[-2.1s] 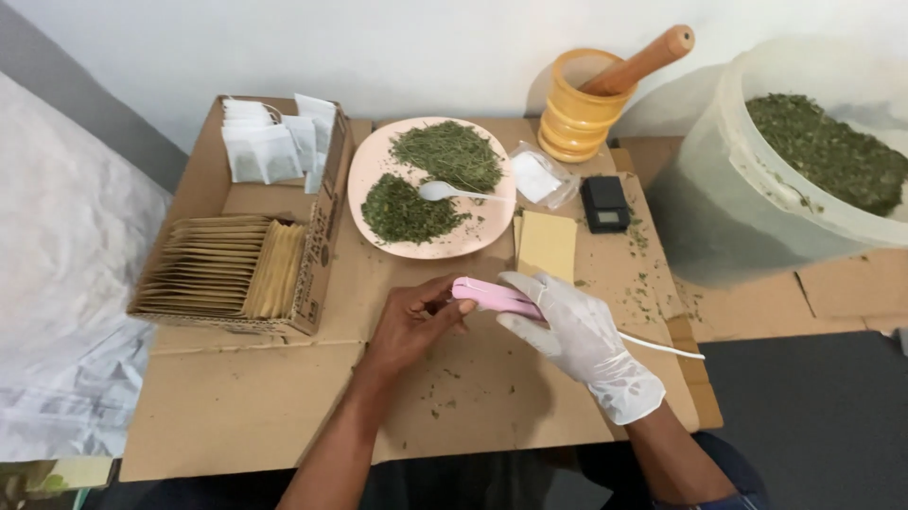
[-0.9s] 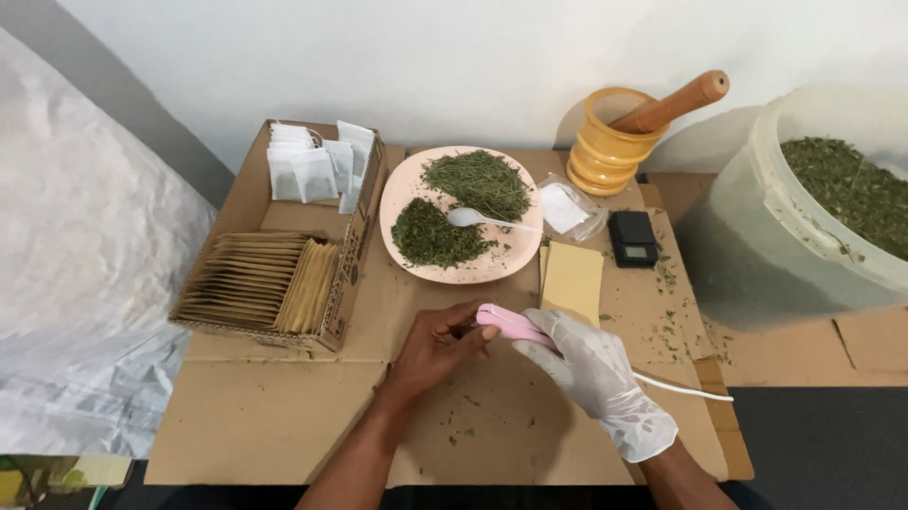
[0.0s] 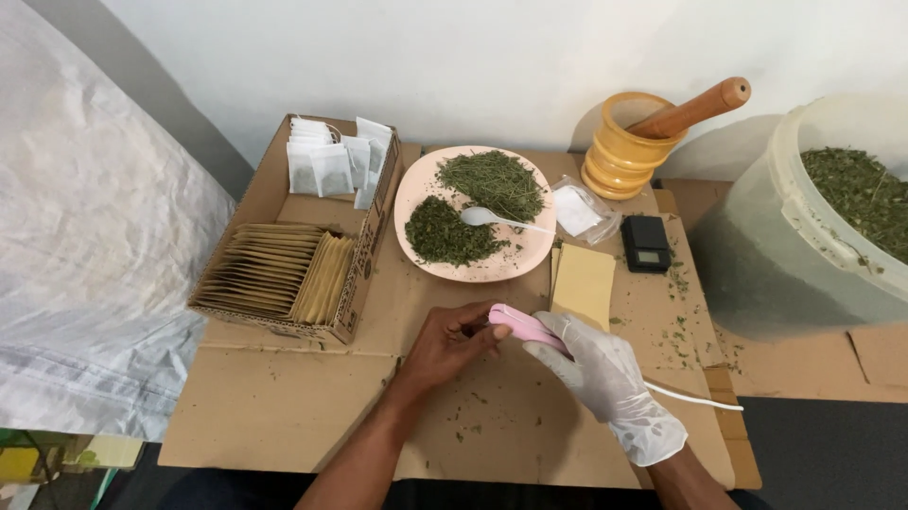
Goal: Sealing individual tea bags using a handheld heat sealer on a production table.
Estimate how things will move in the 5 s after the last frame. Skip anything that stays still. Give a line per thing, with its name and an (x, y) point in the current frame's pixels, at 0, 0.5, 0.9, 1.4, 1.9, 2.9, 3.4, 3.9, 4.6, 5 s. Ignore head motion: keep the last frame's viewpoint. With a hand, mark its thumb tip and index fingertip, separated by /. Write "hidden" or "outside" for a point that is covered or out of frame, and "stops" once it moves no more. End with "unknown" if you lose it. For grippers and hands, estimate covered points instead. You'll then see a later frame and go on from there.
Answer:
pink handheld heat sealer: (538, 330) (537, 332) (537, 332) (538, 328) (541, 332) (558, 345) (692, 324) (678, 331) (670, 328) (680, 344)
white filled tea bag: hidden hidden hidden hidden hidden (501, 311) (481, 288) (485, 292) stops
left hand: (507, 332)/(514, 300) (508, 330)/(520, 310) (508, 330)/(520, 311) (513, 336)/(515, 300) (511, 333)/(515, 301) (499, 321)/(492, 269) (470, 296)/(447, 250) (471, 296)/(452, 250) (474, 301)/(463, 258) (473, 297)/(471, 279)
right hand: (530, 348)/(536, 317) (533, 347)/(540, 321) (534, 346)/(536, 324) (531, 339)/(536, 319) (532, 337)/(535, 321) (542, 361)/(554, 323) (659, 327)/(695, 299) (655, 341)/(690, 319) (637, 325)/(667, 297) (568, 337)/(575, 300)

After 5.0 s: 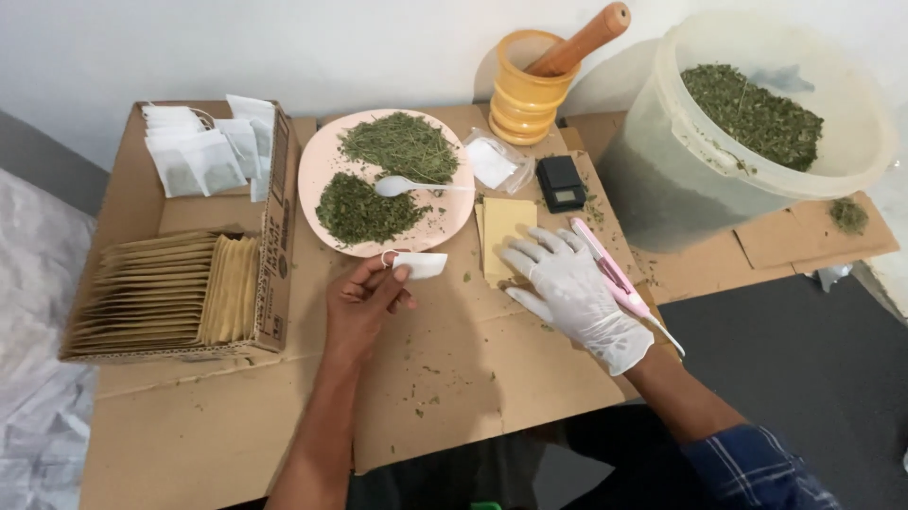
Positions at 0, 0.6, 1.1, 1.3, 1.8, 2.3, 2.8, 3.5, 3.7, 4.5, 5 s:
white filled tea bag: (420, 265) (421, 264) (422, 268) (398, 283) (393, 327) (376, 332) (376, 310) (381, 322) (380, 314) (398, 291) (388, 320)
kraft paper pouch: (509, 232) (509, 232) (519, 229) (552, 216) (413, 325) (357, 331) (364, 323) (377, 348) (376, 336) (354, 314) (362, 296)
left hand: (402, 273)/(396, 255) (402, 270)/(399, 253) (398, 271)/(396, 256) (374, 279)/(385, 288) (379, 312)/(385, 301) (371, 316)/(379, 306) (376, 320)/(371, 293) (382, 334)/(378, 322) (378, 327)/(376, 314) (343, 309)/(350, 288) (373, 323)/(364, 292)
right hand: (504, 292)/(504, 255) (510, 285)/(507, 263) (551, 246)/(555, 246) (579, 222)/(567, 214) (450, 296)/(431, 289) (395, 303)/(383, 299) (392, 299)/(392, 291) (396, 315)/(376, 288) (404, 314)/(387, 284) (422, 284)/(424, 268) (400, 324)/(396, 304)

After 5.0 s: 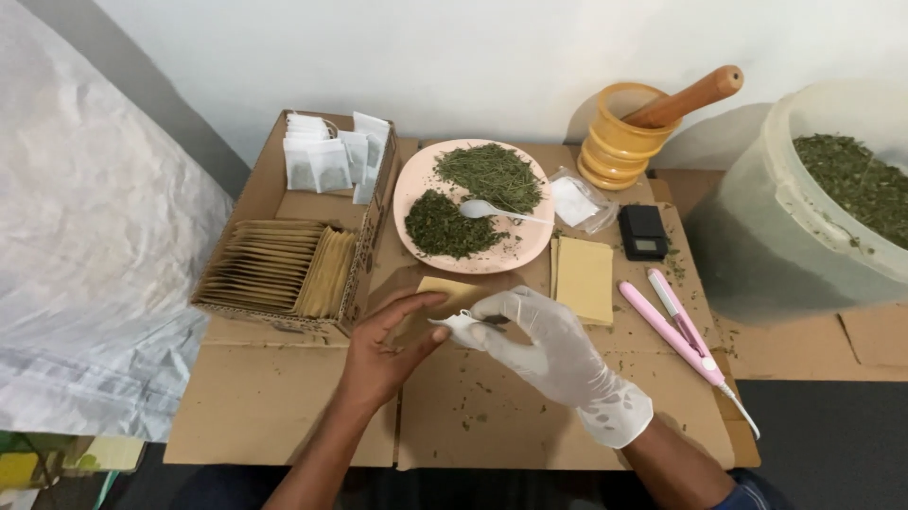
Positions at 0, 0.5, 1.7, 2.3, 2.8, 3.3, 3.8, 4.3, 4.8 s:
white filled tea bag: (461, 329) (462, 339) (472, 332) (498, 302) (490, 329) (485, 345) (493, 341) (492, 354) (492, 367)
kraft paper pouch: (441, 302) (436, 311) (437, 312) (424, 321) (437, 351) (450, 328) (464, 328) (472, 342) (450, 339)
left hand: (446, 329)/(444, 298) (440, 323)/(442, 320) (434, 320)/(439, 316) (408, 309)/(418, 295) (421, 323)/(423, 290) (458, 337)/(457, 300) (476, 350)/(476, 326) (480, 361)/(476, 337) (415, 316)/(379, 250)
right hand: (471, 334)/(471, 315) (470, 338)/(476, 296) (462, 329)/(459, 292) (523, 304)/(507, 290) (476, 320)/(468, 314) (469, 333)/(474, 331) (471, 340)/(487, 343) (480, 342)/(484, 329) (484, 321)/(490, 330)

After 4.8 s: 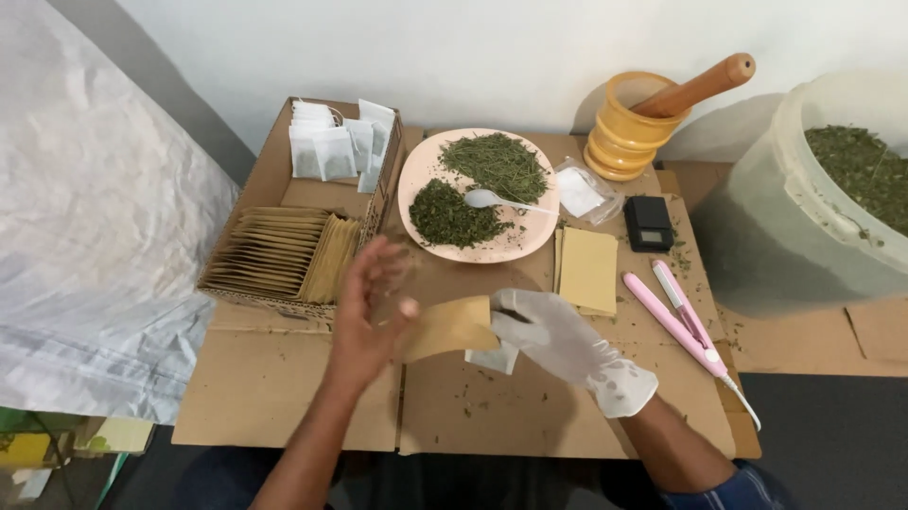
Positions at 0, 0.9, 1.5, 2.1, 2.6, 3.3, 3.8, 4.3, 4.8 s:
white filled tea bag: (492, 356) (504, 358) (513, 367) (510, 370) hidden hidden hidden hidden hidden
kraft paper pouch: (451, 327) (451, 328) (460, 332) (460, 330) (472, 336) (469, 334) (470, 341) (474, 340) (480, 342)
left hand: (417, 304)/(381, 238) (410, 304)/(423, 319) (414, 302)/(431, 313) (413, 293)/(435, 298) (411, 301)/(442, 317) (411, 299)/(450, 294) (414, 306)/(443, 314) (489, 378)/(492, 307) (487, 384)/(486, 303)
right hand: (485, 310)/(491, 319) (483, 334)/(465, 323) (495, 352)/(462, 319) (486, 361)/(454, 310) (497, 351)/(475, 315) (484, 334)/(472, 321) (483, 352)/(467, 326) (483, 349)/(469, 303) (510, 336)/(480, 314)

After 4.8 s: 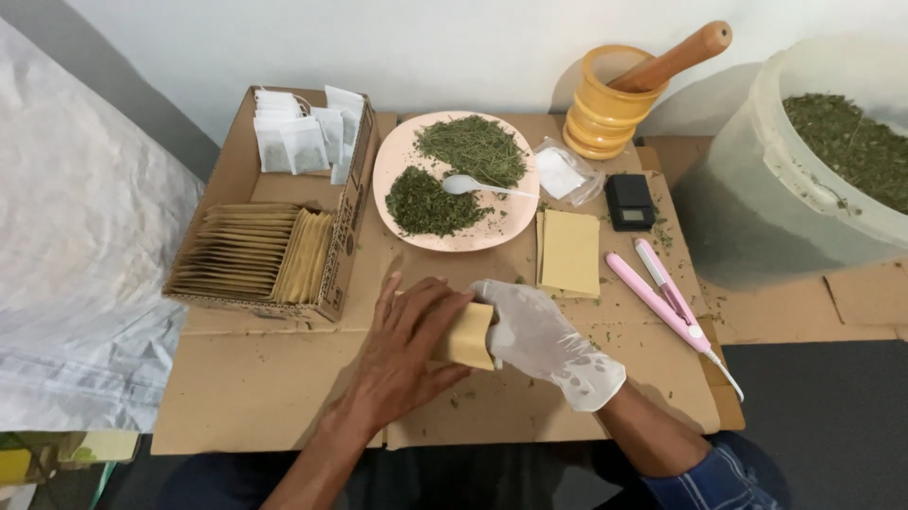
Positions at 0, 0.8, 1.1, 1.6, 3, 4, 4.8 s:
white filled tea bag: hidden (521, 309) (506, 313) (489, 298) (471, 280) (508, 262) (497, 261)
kraft paper pouch: (464, 333) (439, 317) (446, 321) (450, 319) (445, 301) (482, 276) (476, 272)
left hand: (473, 374)/(467, 293) (462, 351)/(432, 278) (470, 358)/(438, 287) (476, 355)/(433, 285) (483, 327)/(423, 269) (508, 293)/(470, 248) (502, 288)/(466, 247)
right hand: (494, 325)/(463, 304) (527, 268)/(515, 264) (506, 265)/(494, 269) (490, 301)/(482, 257) (466, 289)/(469, 244) (509, 266)/(520, 256) (500, 271)/(502, 258)

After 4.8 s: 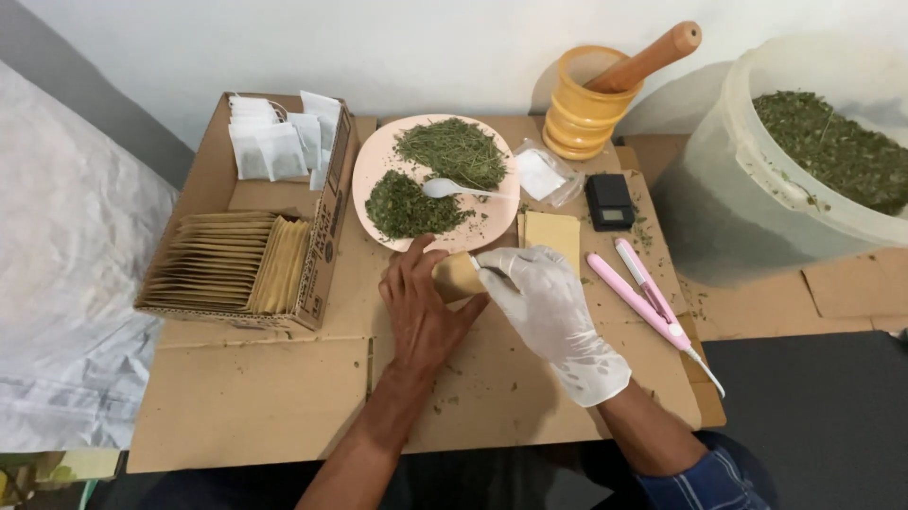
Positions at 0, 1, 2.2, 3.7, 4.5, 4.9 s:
kraft paper pouch: (455, 278) (462, 264) (457, 285) (471, 295) (460, 279) (446, 263)
left hand: (483, 292)/(444, 252) (405, 270)/(385, 227) (404, 267)/(448, 277) (445, 301)/(443, 278) (438, 289)/(437, 280) (421, 281)/(415, 266)
right hand: (478, 276)/(480, 262) (505, 262)/(502, 247) (469, 308)/(450, 288) (472, 319)/(450, 287) (482, 297)/(492, 274) (497, 269)/(547, 208)

